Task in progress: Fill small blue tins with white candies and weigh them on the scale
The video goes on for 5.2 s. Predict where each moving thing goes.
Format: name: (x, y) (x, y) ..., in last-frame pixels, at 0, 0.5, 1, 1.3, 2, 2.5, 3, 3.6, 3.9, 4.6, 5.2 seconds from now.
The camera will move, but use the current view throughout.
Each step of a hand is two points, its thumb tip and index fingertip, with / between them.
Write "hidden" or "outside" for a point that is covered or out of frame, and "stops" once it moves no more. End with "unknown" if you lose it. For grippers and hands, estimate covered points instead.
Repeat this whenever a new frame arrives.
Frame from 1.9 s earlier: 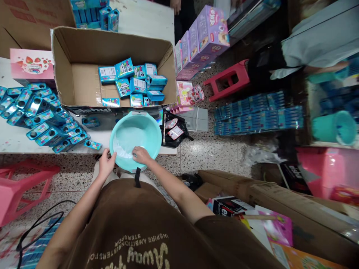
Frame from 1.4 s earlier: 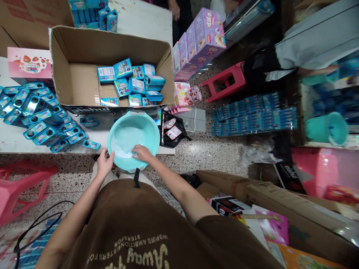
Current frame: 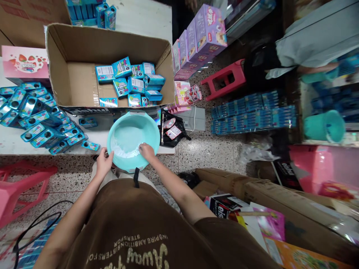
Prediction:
left hand: (113, 152)/(110, 152) (114, 153)/(110, 152) (112, 155)/(107, 156) (128, 152)/(127, 151) (145, 149)/(147, 141) (140, 153)/(148, 140) (144, 149)/(148, 138) (147, 143)/(148, 139) (147, 143)/(147, 142) (151, 134)/(149, 137) (143, 136)/(143, 140)
right hand: (140, 149)/(139, 149) (141, 147)/(142, 146) (152, 144)/(154, 139) (157, 143)/(159, 140) (158, 141)/(159, 139) (158, 141)/(160, 139) (158, 141)/(160, 139) (158, 141)/(160, 139) (158, 141)/(160, 139) (157, 142)/(160, 140) (156, 141)/(161, 136)

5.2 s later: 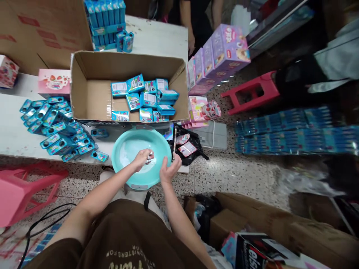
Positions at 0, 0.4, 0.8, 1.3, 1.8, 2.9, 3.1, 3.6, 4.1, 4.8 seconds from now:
small blue tin: (100, 156) (100, 156) (113, 157) (136, 158) (154, 151) (145, 148) (145, 150) (145, 150) (145, 150) (155, 161)
handful of white candies: (150, 157) (120, 153) (110, 148) (130, 139) (154, 138) (140, 139) (142, 140) (156, 149) (163, 151) (166, 150)
left hand: (152, 151)/(151, 155) (124, 144)/(121, 150) (115, 137)/(111, 144) (136, 130)/(130, 136) (156, 134)/(154, 140) (141, 129)/(139, 134) (143, 131)/(143, 135) (159, 150)/(163, 147) (147, 161)/(132, 143) (152, 167)/(155, 151)
right hand: (166, 158)/(173, 152) (111, 165)/(112, 159) unknown

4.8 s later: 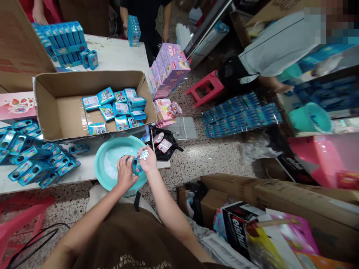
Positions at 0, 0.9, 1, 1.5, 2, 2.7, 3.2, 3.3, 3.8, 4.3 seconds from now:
small blue tin: (136, 167) (132, 170) (131, 168) (132, 170) (122, 168) (97, 187) (117, 178) (119, 178) (116, 177) (112, 177)
handful of white candies: (144, 155) (134, 161) (133, 161) hidden hidden hidden hidden hidden hidden hidden
left hand: (136, 173)/(135, 157) (134, 178)/(131, 159) (134, 177)/(129, 158) (135, 179)/(131, 159) (127, 174)/(118, 158) (107, 190)/(90, 178) (119, 185)/(114, 169) (122, 185)/(118, 169) (120, 184)/(113, 169) (117, 184)/(109, 169)
right hand: (146, 143)/(145, 149) (141, 145)/(136, 153) (140, 145)/(135, 155) (143, 145)/(136, 153) (151, 142)/(142, 148) (117, 168)/(116, 169) (126, 173)/(126, 172) (121, 178)/(120, 177) (137, 166)/(135, 161) (135, 169)/(132, 162)

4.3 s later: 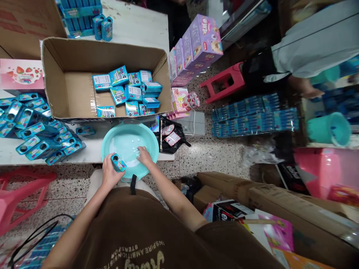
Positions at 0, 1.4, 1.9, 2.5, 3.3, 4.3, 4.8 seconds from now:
small blue tin: (118, 162) (118, 160) (121, 156) (132, 162) (132, 157) (124, 154) (122, 154)
handful of white candies: hidden hidden (140, 145) (137, 160) hidden hidden hidden
left hand: (122, 169)/(115, 154) (123, 166)/(115, 151) (126, 163)/(120, 147) (132, 169)/(132, 152) (138, 163)/(133, 147) (128, 161)/(119, 147) unknown
right hand: (139, 156)/(136, 149) (132, 135)/(134, 138) (139, 136)/(139, 142) (148, 143)/(142, 155) (149, 137)/(140, 147) (138, 151)/(139, 151) unknown

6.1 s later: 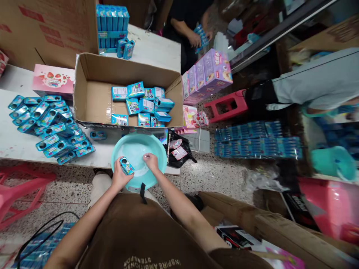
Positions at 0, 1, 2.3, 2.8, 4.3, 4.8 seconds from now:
small blue tin: (127, 166) (134, 169) (126, 172) (125, 173) (135, 172) (129, 171)
left hand: (132, 172)/(123, 158) (136, 176)/(133, 159) (130, 178)/(124, 163) (130, 180)/(122, 164) (135, 181)/(133, 164) (132, 178)/(128, 162)
right hand: (144, 157)/(143, 156) (143, 160)/(138, 159) (152, 163)/(149, 161) (151, 164)/(148, 163) (150, 161)/(147, 157) (149, 168)/(146, 167)

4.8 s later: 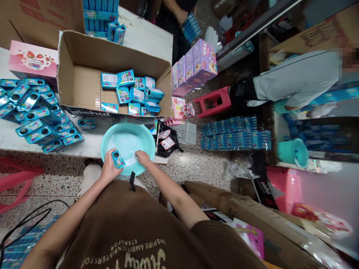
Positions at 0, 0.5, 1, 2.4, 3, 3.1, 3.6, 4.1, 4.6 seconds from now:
right hand: (138, 157)/(136, 157) (138, 157)/(136, 157) (130, 150)/(131, 149) (135, 158)/(133, 156) (126, 154)/(126, 152) (121, 159)/(121, 157) (138, 161)/(136, 162) (134, 161)/(133, 161) (134, 163)/(132, 161)

